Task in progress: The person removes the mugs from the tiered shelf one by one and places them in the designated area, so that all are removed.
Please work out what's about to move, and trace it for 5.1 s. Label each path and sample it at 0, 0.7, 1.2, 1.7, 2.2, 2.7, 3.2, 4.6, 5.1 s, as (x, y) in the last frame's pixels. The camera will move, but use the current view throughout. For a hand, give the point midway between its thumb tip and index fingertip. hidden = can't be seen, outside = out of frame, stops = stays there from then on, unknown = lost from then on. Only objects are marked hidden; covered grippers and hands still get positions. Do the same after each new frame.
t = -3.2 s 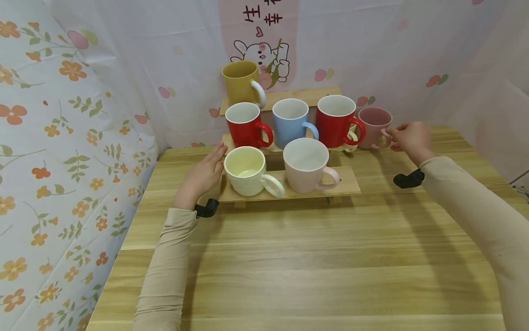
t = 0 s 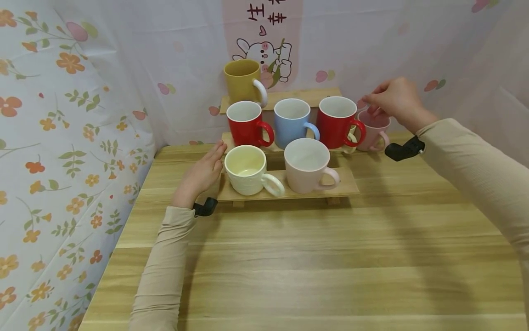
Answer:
right hand: (369, 98) (363, 88) (354, 85) (348, 81) (335, 82) (323, 82) (313, 83) (285, 79) (270, 83)

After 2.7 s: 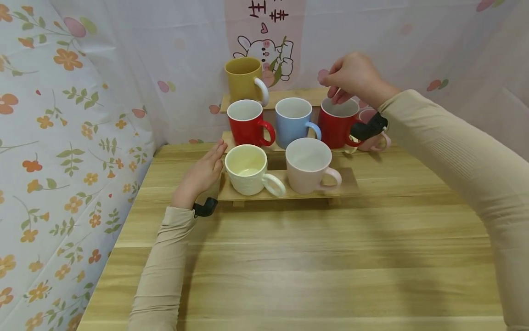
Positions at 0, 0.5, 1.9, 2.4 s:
right hand: (326, 81) (315, 81) (286, 78) (271, 82)

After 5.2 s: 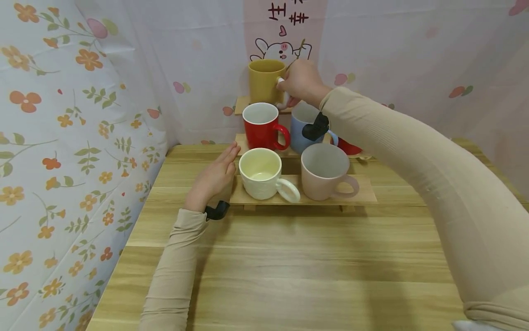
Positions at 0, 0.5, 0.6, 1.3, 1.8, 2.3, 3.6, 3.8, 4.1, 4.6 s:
mustard yellow mug with white handle: (267, 81) (273, 75) (275, 74) (298, 70) (316, 68) (327, 69) (365, 69) (371, 71) (382, 75) (402, 82)
right hand: (282, 89) (289, 79) (291, 79) (317, 75) (335, 73) (347, 72) (387, 75) (393, 76) (405, 81) (423, 88)

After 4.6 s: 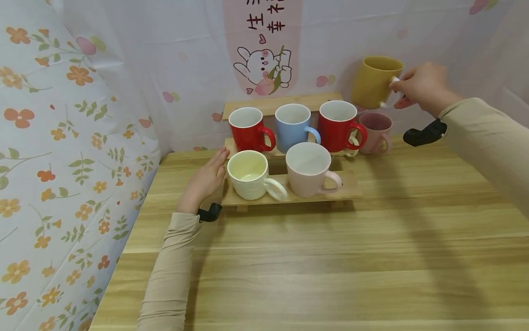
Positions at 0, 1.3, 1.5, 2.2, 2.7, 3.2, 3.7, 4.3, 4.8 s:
mustard yellow mug with white handle: (377, 82) (426, 100) (426, 106) (418, 123) (413, 127) (407, 129) (403, 126) (401, 125) (398, 122)
right hand: (397, 87) (441, 113) (441, 117) (431, 138) (427, 138) (421, 141) (416, 141) (414, 138) (418, 136)

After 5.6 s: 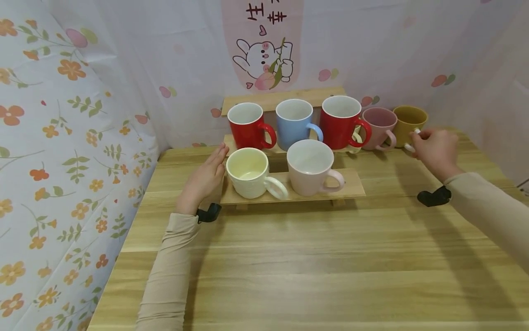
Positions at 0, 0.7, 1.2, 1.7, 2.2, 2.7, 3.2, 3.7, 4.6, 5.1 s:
red mug with white interior: (340, 123) (340, 123) (340, 123) (340, 123) (340, 123) (340, 123) (340, 123) (342, 124) (364, 127) (386, 129)
right hand: (417, 137) (405, 138) (395, 136) (386, 131) (372, 130) (363, 130) (364, 131) (368, 132) (392, 135) (414, 140)

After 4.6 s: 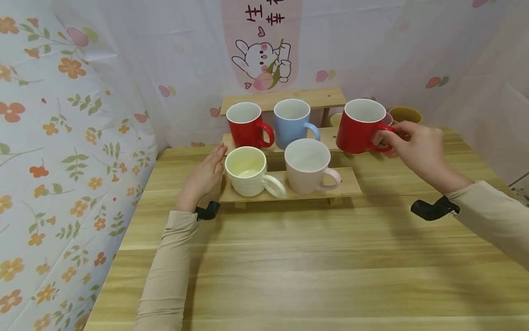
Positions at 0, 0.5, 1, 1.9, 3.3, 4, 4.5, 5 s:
red mug with white interior: (360, 127) (382, 129) (380, 143) (360, 162) (351, 158) stops
right hand: (388, 134) (408, 140) (405, 154) (382, 172) (370, 168) (370, 169) (371, 168) (382, 162)

